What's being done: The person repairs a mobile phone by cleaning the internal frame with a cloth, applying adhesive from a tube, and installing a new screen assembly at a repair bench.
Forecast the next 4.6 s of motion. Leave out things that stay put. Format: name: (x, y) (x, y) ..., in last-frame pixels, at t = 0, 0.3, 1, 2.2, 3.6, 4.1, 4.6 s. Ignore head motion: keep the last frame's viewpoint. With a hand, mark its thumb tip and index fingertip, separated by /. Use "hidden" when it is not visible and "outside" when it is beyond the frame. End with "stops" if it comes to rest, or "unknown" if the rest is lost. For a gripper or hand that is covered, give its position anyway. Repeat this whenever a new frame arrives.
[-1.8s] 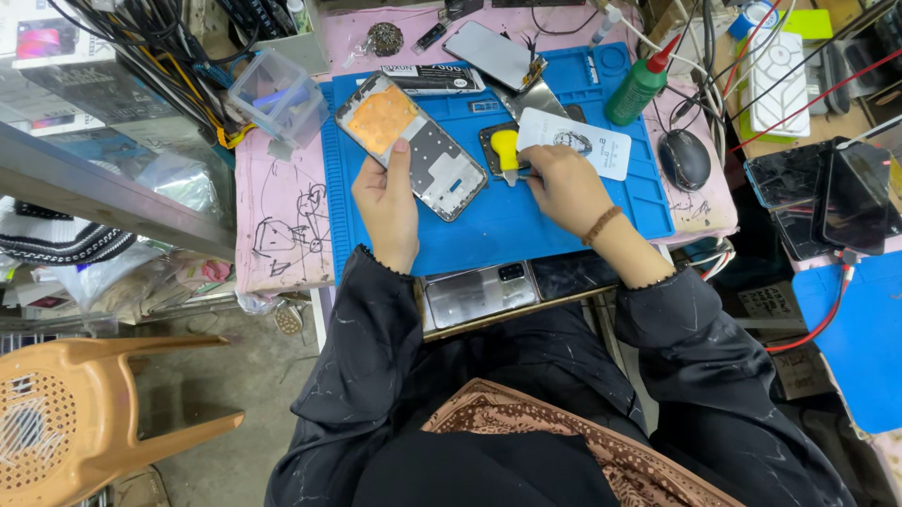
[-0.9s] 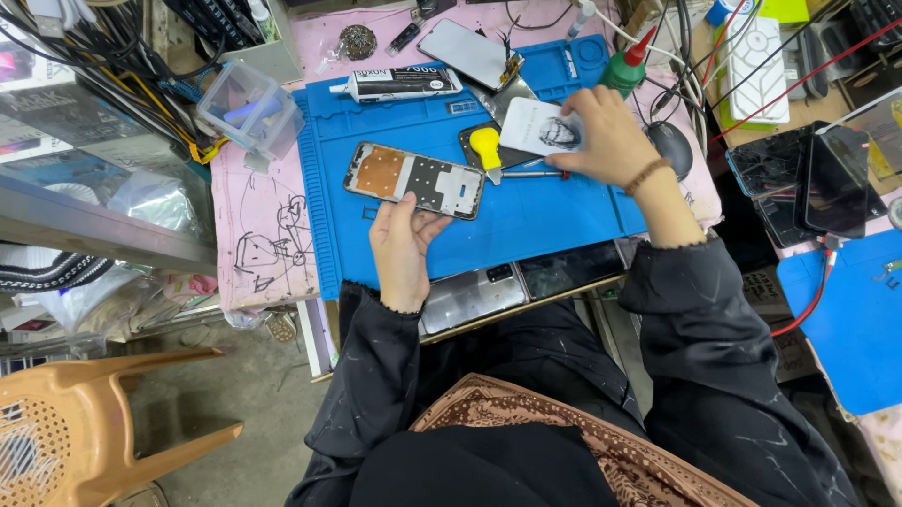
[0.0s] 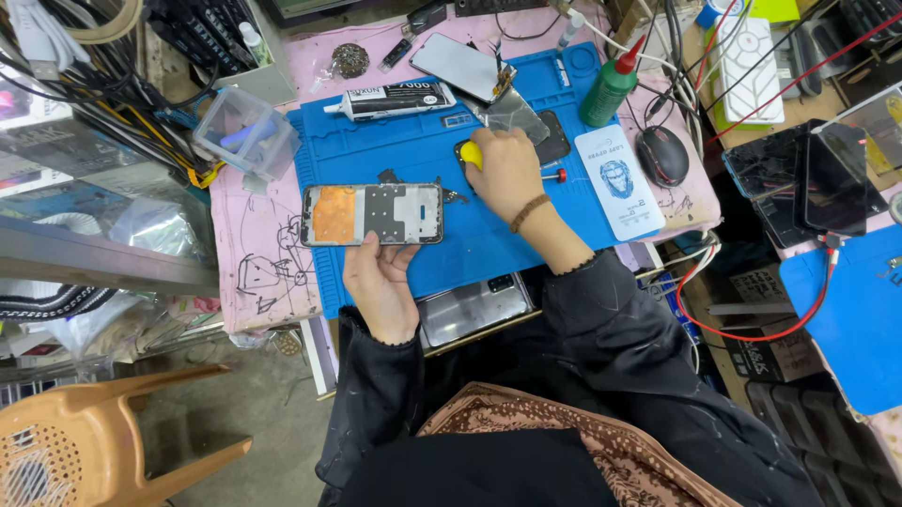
phone frame with copper patch: (372, 214) (363, 224) (380, 220) (363, 226) (486, 232) (477, 230) (477, 233)
yellow-handled pry tool: (471, 154) (406, 155) stops
red-capped precision screwdriver: (548, 175) (548, 175) (462, 184) (461, 177) stops
left hand: (369, 239)/(378, 229) (364, 246)/(367, 230) (379, 242)/(384, 233) (361, 248)/(369, 233) (409, 247)/(410, 243) (376, 229)/(385, 248) (429, 241)/(422, 228)
right hand: (465, 164)/(472, 141) (410, 168)/(405, 148) (493, 190)/(491, 184) (470, 220)/(446, 208) (514, 267)/(494, 200) (525, 244)/(530, 205) (517, 250)/(521, 202)

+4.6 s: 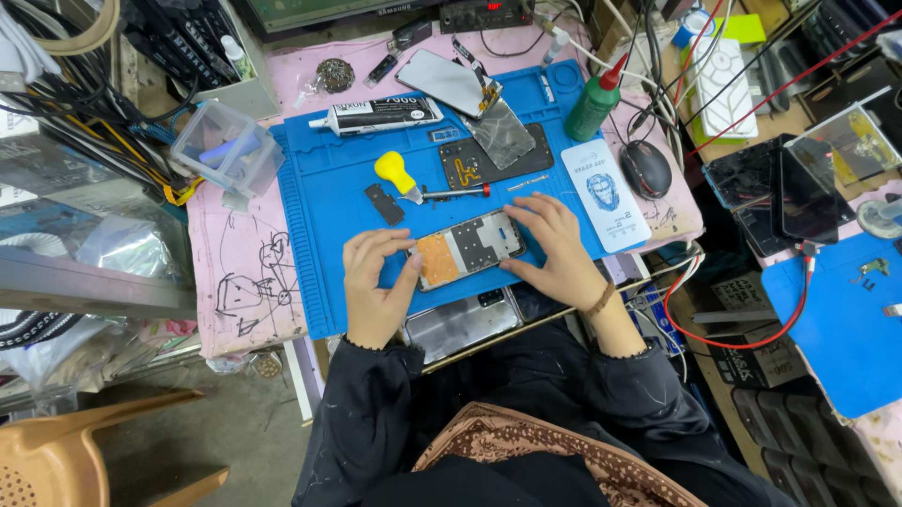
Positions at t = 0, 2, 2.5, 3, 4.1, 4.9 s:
left hand: (419, 257)/(411, 244) (403, 252)/(401, 246) (399, 247)/(396, 243) (448, 286)/(416, 224) (454, 284)/(423, 222) (456, 287)/(426, 224)
right hand: (506, 264)/(510, 216) outside outside unknown

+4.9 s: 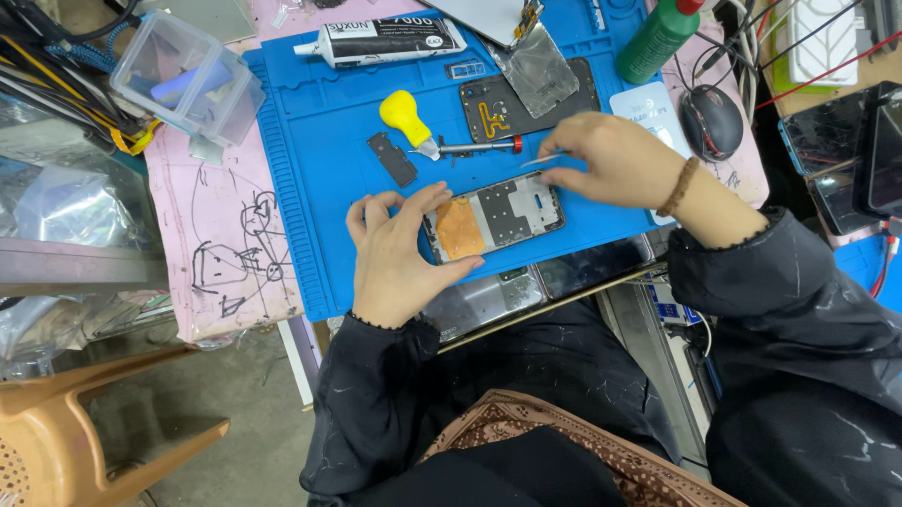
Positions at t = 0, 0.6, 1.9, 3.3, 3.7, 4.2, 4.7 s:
small thin metal blade: (541, 161) hidden (542, 166) (540, 168) (541, 168) (542, 166) (522, 171)
right hand: (547, 176)/(546, 157) (538, 179)/(546, 164) (577, 176)/(548, 164) (574, 173)/(547, 164) (580, 175)/(549, 163) (582, 176)/(549, 163) (566, 172)/(532, 169)

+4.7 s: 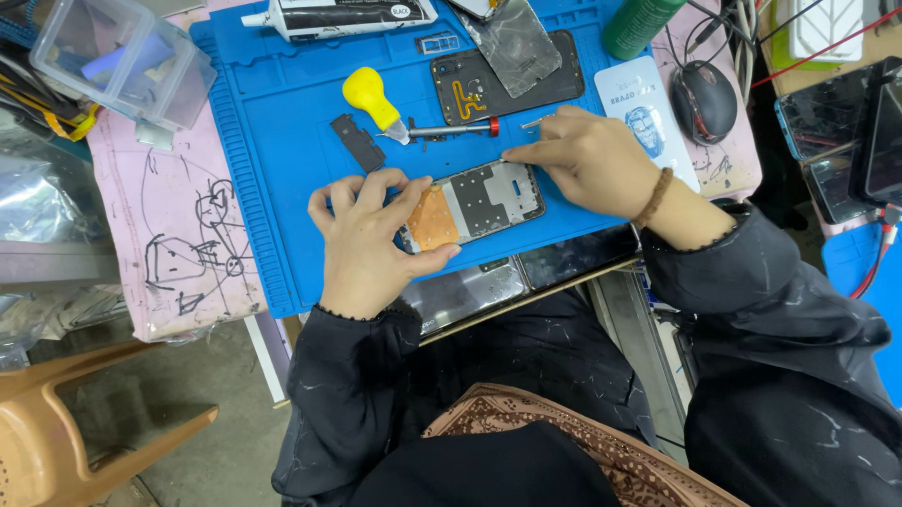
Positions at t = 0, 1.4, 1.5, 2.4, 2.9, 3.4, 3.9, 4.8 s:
small thin metal blade: (503, 159) (477, 166) (487, 162) (492, 162) (469, 166) (476, 163) (487, 161) (491, 157)
right hand: (549, 161)/(513, 157) (514, 169)/(486, 161) (522, 166)/(492, 158) (525, 163)/(500, 157) (508, 167)/(483, 162) (507, 169)/(479, 163) (519, 163)/(490, 159) (510, 157)/(488, 152)

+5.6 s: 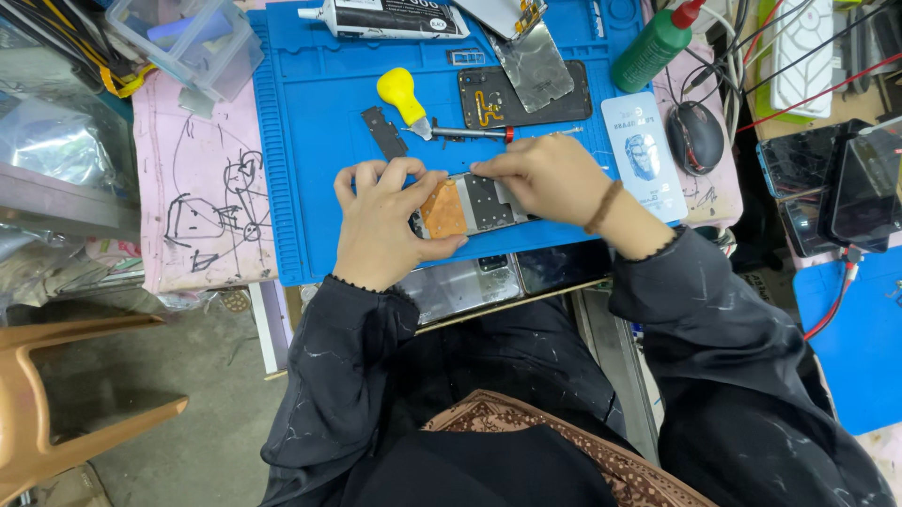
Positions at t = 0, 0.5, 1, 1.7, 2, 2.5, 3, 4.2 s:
small thin metal blade: (471, 172) (478, 170) (490, 167) (482, 171) (457, 174) (479, 168) (458, 170) (459, 173)
left hand: (461, 246)/(441, 182) (462, 246)/(442, 181) (460, 246)/(440, 181) (459, 248)/(434, 160) (460, 248)/(396, 127) (460, 247)/(403, 130) (459, 247)/(410, 131) (459, 245)/(417, 148)
right hand: (509, 175)/(483, 168) (514, 176)/(488, 169) (521, 177)/(492, 167) (509, 178)/(483, 169) (488, 177)/(464, 173) (502, 168)/(483, 166) (484, 173)/(468, 169) (481, 178)/(459, 173)

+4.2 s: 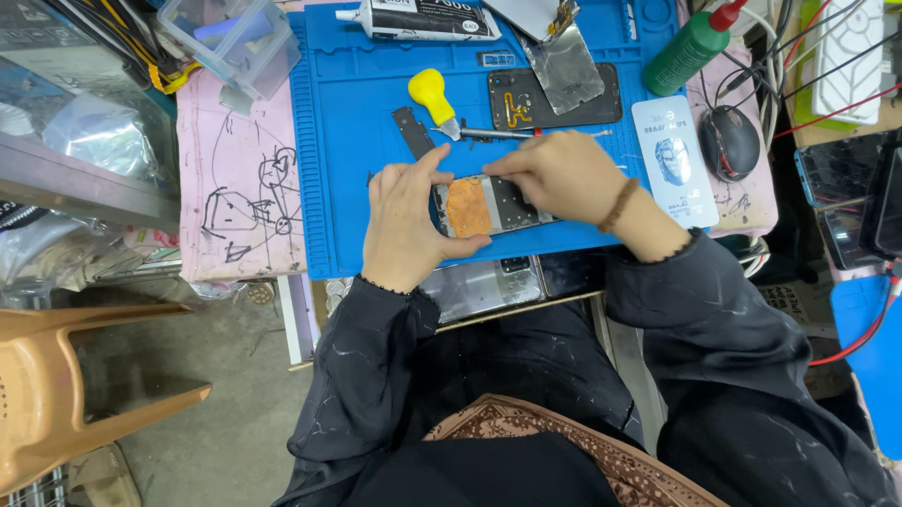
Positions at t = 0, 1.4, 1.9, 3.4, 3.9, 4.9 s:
small thin metal blade: (483, 173) (460, 180) (462, 179) (459, 180) hidden hidden
left hand: (482, 245)/(444, 148) (481, 246)/(445, 168) stops
right hand: (505, 179)/(484, 174) (484, 180)/(468, 177) (489, 185)/(471, 179) (469, 183)/(461, 183) (468, 182)/(474, 181) (464, 182)/(479, 178)

